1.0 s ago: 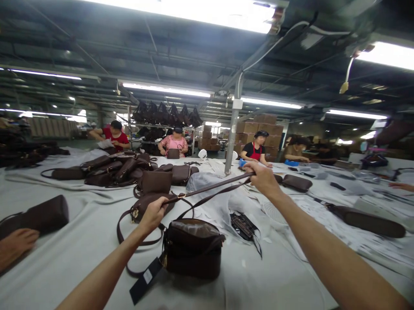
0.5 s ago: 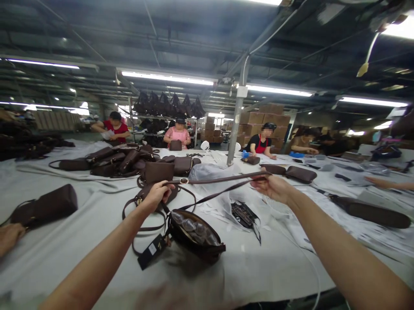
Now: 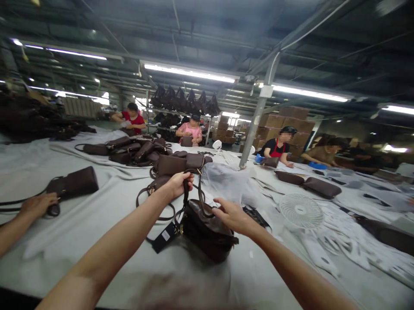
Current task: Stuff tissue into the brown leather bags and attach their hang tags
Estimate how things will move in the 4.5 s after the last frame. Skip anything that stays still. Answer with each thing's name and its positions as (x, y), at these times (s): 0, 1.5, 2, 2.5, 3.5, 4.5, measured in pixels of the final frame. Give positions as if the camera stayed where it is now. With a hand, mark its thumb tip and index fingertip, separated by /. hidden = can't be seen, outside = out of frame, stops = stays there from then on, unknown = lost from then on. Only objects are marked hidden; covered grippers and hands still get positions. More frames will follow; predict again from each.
brown leather bag with strap and tag: (207, 232) (193, 222) (180, 207) (209, 228) (199, 224) (194, 226)
left hand: (190, 174)/(191, 176) (221, 139)/(220, 150) (175, 146)/(176, 147) (192, 169)/(192, 169) unknown
right hand: (213, 208)/(211, 202) (220, 175)/(219, 161) (371, 204)/(366, 205) outside (216, 200)/(212, 196) (216, 181)/(204, 172)

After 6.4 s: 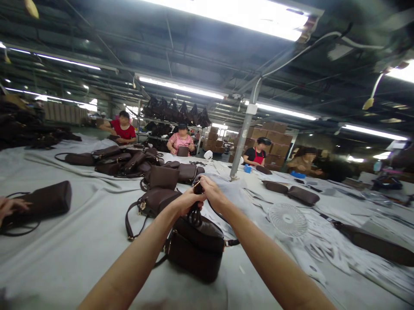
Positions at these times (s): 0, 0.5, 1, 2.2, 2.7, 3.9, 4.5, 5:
brown leather bag with strap and tag: (196, 248) (195, 245) (197, 246) (196, 244) (199, 245) (212, 238) (212, 239) (202, 243)
left hand: (212, 196)/(203, 195) (210, 195)/(204, 196) (210, 195)/(204, 195) (205, 198)/(200, 199) (211, 196)/(203, 199) (199, 188)/(194, 192) (199, 191)/(192, 194) (201, 194)/(193, 199)
right hand: (199, 177)/(194, 179) (202, 178)/(196, 183) (197, 181)/(202, 176) (202, 186)/(202, 188) (203, 202)/(205, 209) (249, 233)/(246, 233) (238, 224)/(235, 227) (236, 215)/(236, 221)

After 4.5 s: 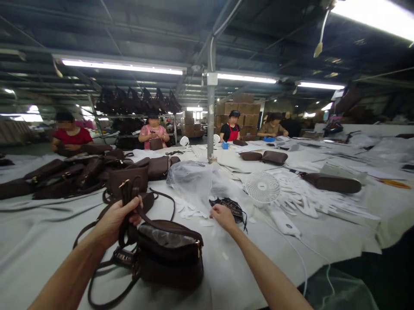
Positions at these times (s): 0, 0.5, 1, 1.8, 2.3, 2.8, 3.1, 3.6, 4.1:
brown leather bag with strap and tag: (169, 255) (157, 267) (152, 277) (153, 266) (142, 284) (144, 287) (148, 284) (153, 280) (147, 283)
white paper strap tie: hidden (199, 223) (178, 233) outside (165, 242) (170, 253) (174, 253) (169, 245) (158, 241)
left hand: (142, 199)/(140, 203) (147, 201)/(142, 209) (154, 204)/(150, 212) (150, 194)/(146, 201) (150, 208)/(144, 214) (159, 216)/(156, 221) (159, 213)/(166, 203) (164, 221)/(159, 188) (145, 204)/(154, 211)
right hand: (213, 211)/(211, 215) (193, 216)/(198, 220) (169, 238)/(168, 235) outside/(117, 284) (145, 233)/(150, 206) (150, 221)/(149, 223) (155, 226)/(153, 226) (158, 200)/(160, 212) (148, 201)/(150, 209)

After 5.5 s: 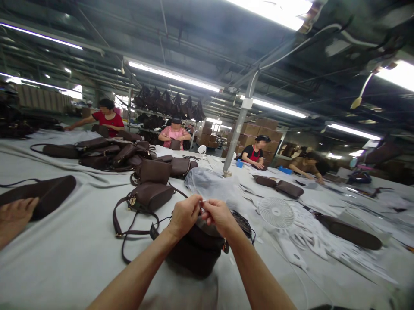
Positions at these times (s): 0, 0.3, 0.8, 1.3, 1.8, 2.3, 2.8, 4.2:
brown leather bag with strap and tag: (195, 248) (195, 247) (196, 243) (196, 245) (190, 245) (195, 243) (191, 239) (197, 236)
white paper strap tie: (201, 209) (203, 204) (203, 197) (207, 193) (196, 201) (199, 195) (194, 196) (201, 206)
left hand: (197, 203)/(202, 204) (197, 201)/(200, 204) (198, 198)/(200, 201) (201, 213)/(209, 203) (190, 207)/(197, 196) (190, 228)/(193, 231) (195, 187)/(195, 193) (193, 246)/(192, 252)
right hand: (198, 203)/(201, 209) (201, 195)/(200, 198) (205, 184)/(203, 186) (209, 175)/(205, 176) (198, 210)/(197, 191) (203, 208)/(200, 192) (207, 212)/(206, 208) (203, 218)/(203, 220)

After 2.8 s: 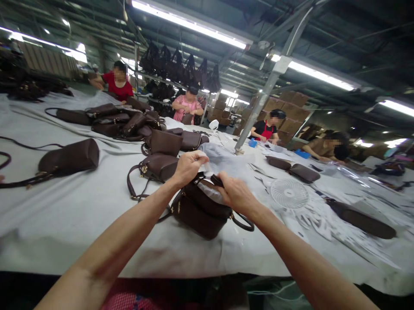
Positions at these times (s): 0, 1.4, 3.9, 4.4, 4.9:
brown leather bag with strap and tag: (201, 210) (207, 208) (206, 218) (216, 217) (212, 215)
white paper strap tie: (207, 171) (213, 181) hidden hidden hidden
left hand: (209, 161)/(209, 167) (203, 217)/(202, 222) (203, 219)/(204, 225) (224, 200)/(227, 192) (202, 188)/(204, 178)
right hand: (219, 188)/(218, 184) (215, 193)/(214, 194) (198, 199)/(195, 202) (231, 197)/(224, 189) (231, 219)/(226, 204)

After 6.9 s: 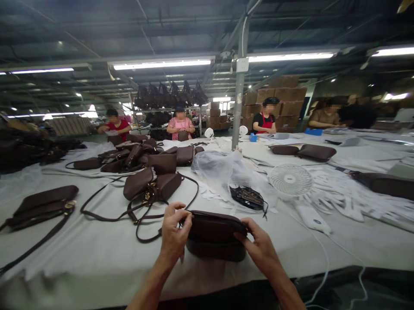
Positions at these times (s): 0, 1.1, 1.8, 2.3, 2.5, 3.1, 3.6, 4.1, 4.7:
brown leather bag with strap and tag: (215, 236) (212, 231) (198, 241) (197, 242) (196, 241) (197, 238) (194, 238) (188, 241) (190, 242)
left hand: (188, 214)/(191, 217) (201, 218)/(206, 218) (203, 216)/(206, 215) (201, 219)/(207, 204) (203, 218)/(208, 204) (192, 244)/(199, 213) (194, 218)/(197, 222) (182, 225)/(189, 227) (191, 233)/(199, 223)
right hand: (235, 232)/(236, 229) (226, 218)/(217, 213) (202, 225)/(200, 219) (206, 222)/(203, 220) (205, 221)/(202, 221) (205, 216)/(205, 217) (204, 216)/(205, 216) (198, 217)/(200, 217) (198, 217)/(200, 216)

